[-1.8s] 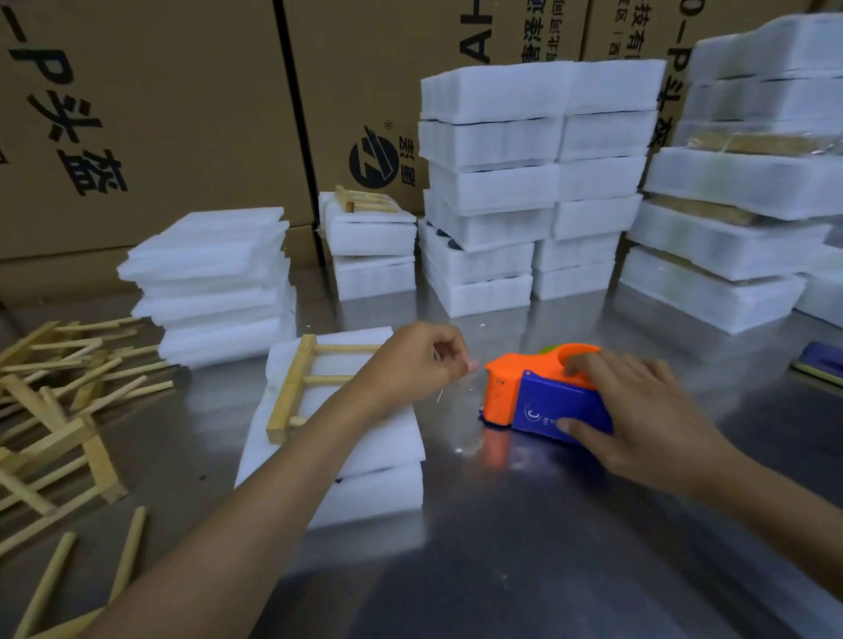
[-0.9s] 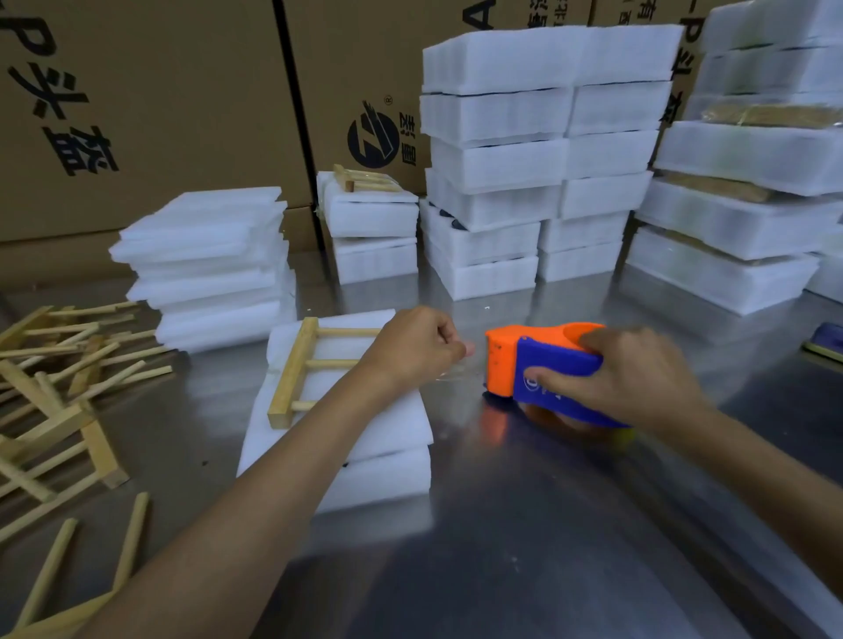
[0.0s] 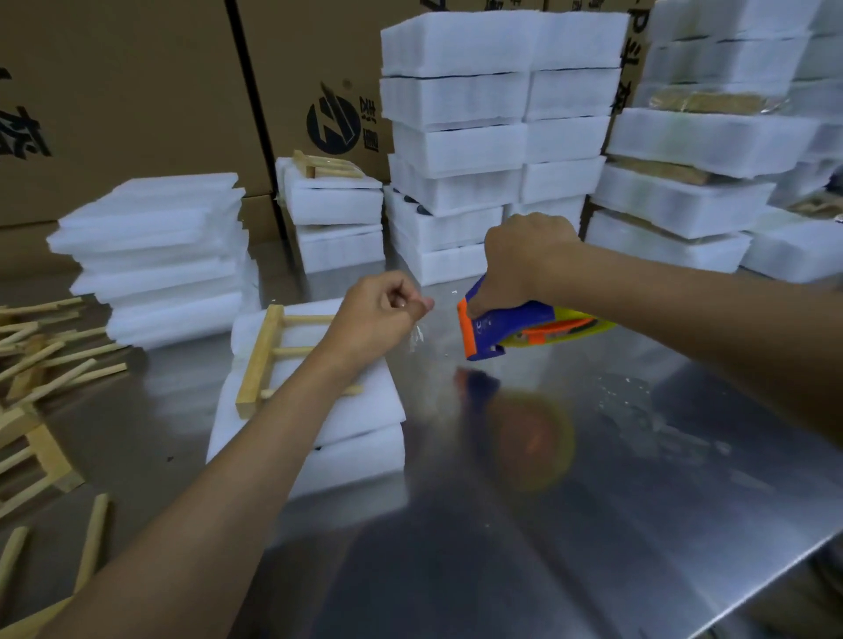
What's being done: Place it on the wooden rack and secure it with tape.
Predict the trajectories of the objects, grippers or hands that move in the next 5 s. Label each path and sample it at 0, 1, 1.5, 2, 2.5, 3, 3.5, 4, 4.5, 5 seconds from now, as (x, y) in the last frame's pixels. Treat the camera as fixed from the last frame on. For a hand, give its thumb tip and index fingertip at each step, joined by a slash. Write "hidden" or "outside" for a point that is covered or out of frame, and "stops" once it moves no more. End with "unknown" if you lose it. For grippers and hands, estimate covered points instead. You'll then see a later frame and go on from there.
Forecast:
orange and blue tape dispenser: (527, 320) (560, 341) (565, 333) stops
foam box with wooden rack: (314, 402) (314, 402) (314, 402) (314, 402) (314, 402) (314, 399) (333, 338) (387, 318) (322, 102) (333, 138)
left hand: (432, 300)/(419, 313) (423, 281)/(431, 301) (423, 294)/(438, 301) (411, 291)/(424, 284) (315, 319)/(243, 286) (289, 341)/(289, 350) (290, 313)/(276, 279) (337, 353)/(351, 339) (303, 90)/(293, 100) (315, 112)/(303, 125)
right hand: (471, 304)/(504, 272) (579, 350)/(568, 309) (506, 291)/(505, 252) (446, 324)/(466, 293) (415, 374)/(430, 335) (399, 373)/(393, 400) (408, 316)/(395, 300) (450, 309)/(418, 290) (377, 307)/(363, 305) (370, 311)/(358, 310)

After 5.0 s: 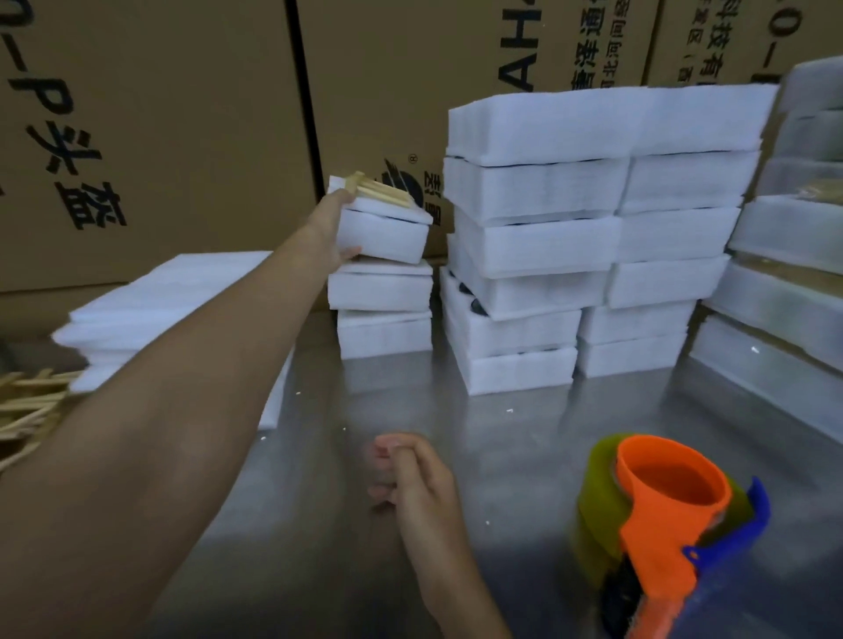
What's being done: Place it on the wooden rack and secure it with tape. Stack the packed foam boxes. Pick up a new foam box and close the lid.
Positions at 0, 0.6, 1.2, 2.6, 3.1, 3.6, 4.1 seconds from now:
white foam box of cups: (540, 128) (540, 128) (560, 121) outside (293, 607) outside outside
white foam lid sheet: (165, 290) (165, 290) (165, 290) (165, 290) (147, 305) (225, 457) (287, 553)
left hand: (361, 197)/(349, 209) (169, 273)/(165, 276) (545, 145)/(506, 71) (215, 615)/(196, 493) (116, 332)/(145, 322) (237, 564)/(268, 564) outside/(311, 611)
right hand: (390, 446)/(372, 448) (379, 457)/(359, 463) (377, 461)/(363, 465) (376, 512)/(385, 469) (383, 489)/(387, 465) (407, 481)/(386, 473) (375, 516)/(380, 459)

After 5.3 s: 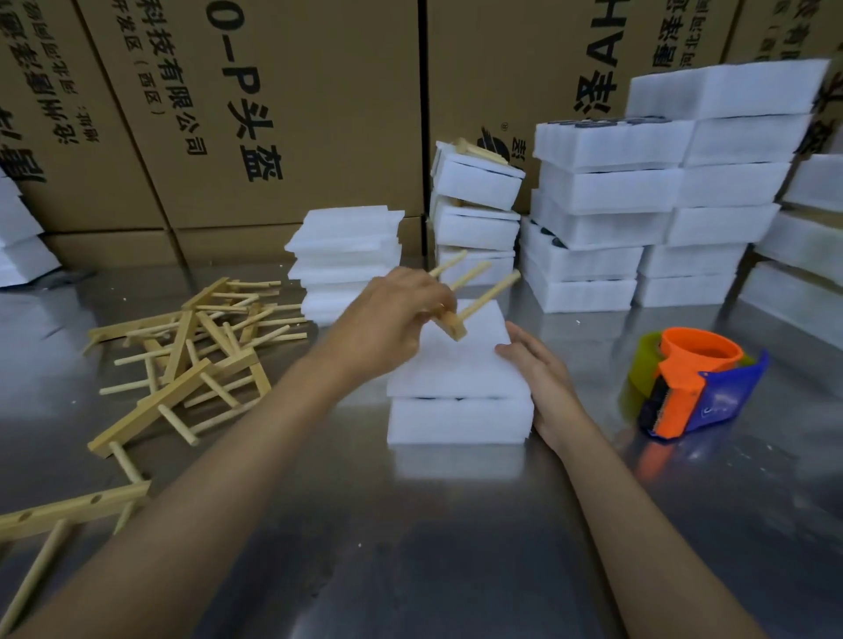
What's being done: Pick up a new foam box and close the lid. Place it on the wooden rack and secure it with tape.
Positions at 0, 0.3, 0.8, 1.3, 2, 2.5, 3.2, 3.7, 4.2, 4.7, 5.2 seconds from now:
orange and blue tape dispenser: (697, 381) (697, 381) (697, 381) (697, 381) (688, 382) (682, 416) (619, 417) (601, 399) (651, 363) (609, 305) hidden
wooden three-peg rack: (458, 292) (459, 331) (456, 334) (467, 339) stops
left hand: (421, 312)/(450, 310) (403, 341)/(439, 346) (437, 354)/(441, 337) (672, 445)/(650, 373) (622, 375)/(628, 386) (582, 324)/(584, 341) (513, 356)/(516, 371) (480, 310)/(464, 331) (369, 271)/(347, 290) (277, 285)/(263, 301) unknown
right hand: (495, 347)/(497, 324) (497, 348)/(494, 324) (504, 345)/(500, 334) (740, 315)/(698, 290) (691, 413)/(694, 347) (679, 336)/(663, 374) (622, 448)/(612, 359) (624, 429)/(591, 346) (683, 396)/(646, 307) (631, 330)/(591, 267) unknown

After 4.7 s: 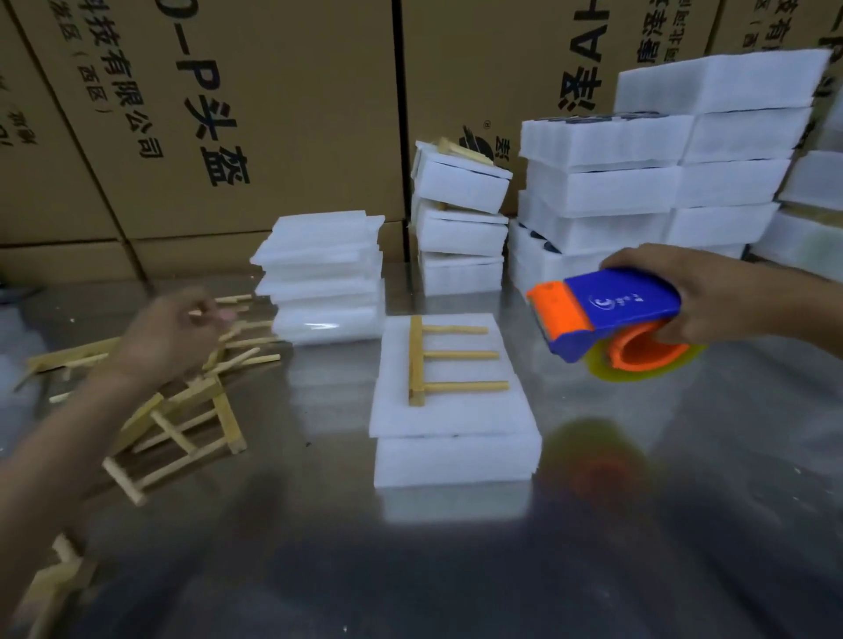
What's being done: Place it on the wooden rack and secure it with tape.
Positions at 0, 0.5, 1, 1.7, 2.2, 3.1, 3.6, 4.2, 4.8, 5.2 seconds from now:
orange and blue tape dispenser: (616, 320) hidden hidden (656, 359) (659, 357) (607, 380) (599, 383) (624, 398) (676, 396) (680, 395)

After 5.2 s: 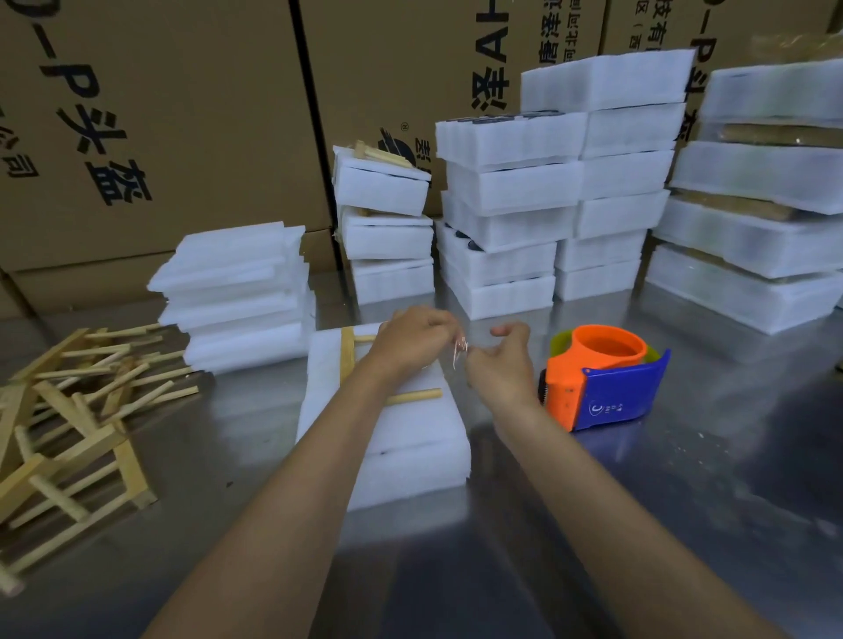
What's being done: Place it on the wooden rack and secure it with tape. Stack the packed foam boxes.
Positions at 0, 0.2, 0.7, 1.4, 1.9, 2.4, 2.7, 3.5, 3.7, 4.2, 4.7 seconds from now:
white foam box of cups: (406, 464) (406, 464) (390, 456) (389, 415) (418, 334) stops
white foam lid sheet: (398, 411) (398, 411) (386, 389) (381, 351) (414, 292) stops
wooden three-peg rack: (369, 364) (369, 364) (377, 366) (377, 330) (407, 275) (409, 285) stops
white foam box of cups: (510, 141) (510, 141) (510, 141) (510, 141) (510, 141) (510, 141) (510, 141) (525, 136) (510, 130) (355, 314) (345, 453)
left hand: (457, 332)/(470, 350) (424, 309)/(429, 283) (332, 368)/(344, 364) (332, 345)/(305, 309) (380, 287)/(378, 278) (379, 289)/(363, 289) (386, 323)/(371, 303) (511, 153)/(490, 127) (496, 153)/(472, 130) (333, 391)/(294, 358) (318, 560)/(298, 528)
right hand: (469, 346)/(489, 332) (452, 371)/(472, 356) (433, 366)/(421, 371) (433, 345)/(415, 320) (462, 341)/(487, 318) (424, 375)/(436, 350) (418, 382)/(425, 358) (427, 371)/(428, 355) (431, 370)/(431, 355) (455, 372)/(437, 365) (402, 402)/(396, 413)

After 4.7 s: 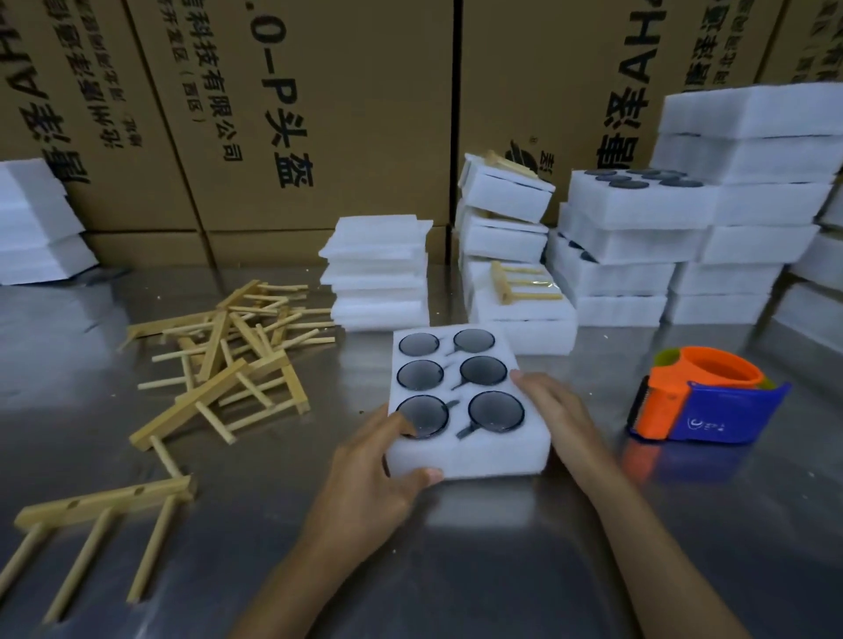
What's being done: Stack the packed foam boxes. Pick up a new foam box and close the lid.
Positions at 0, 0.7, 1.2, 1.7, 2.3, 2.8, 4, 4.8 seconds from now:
white foam box of cups: (465, 402) (454, 407) (455, 407) (452, 408) (471, 437) (469, 449) (455, 447) (444, 452)
white foam lid sheet: (375, 236) (375, 236) (375, 236) (387, 234) (445, 332) (461, 385) (451, 391) (451, 391)
wooden three-peg rack: (200, 408) (213, 396) (216, 393) (215, 398) (214, 407) (214, 407) (454, 329) (444, 364)
left hand: (438, 474)/(434, 442) (193, 408)/(182, 390) (183, 420)/(190, 403) (368, 256)/(366, 218) (439, 394)/(455, 342) (445, 421)/(458, 367) (448, 307)/(435, 302) (624, 376)/(604, 325)
right hand: (512, 376)/(504, 385) (506, 386)/(504, 381) (508, 384)/(506, 382) (508, 385)/(507, 383) (515, 380)/(506, 380) (506, 382)/(505, 361) (509, 378)/(503, 362) (754, 385)/(730, 348)

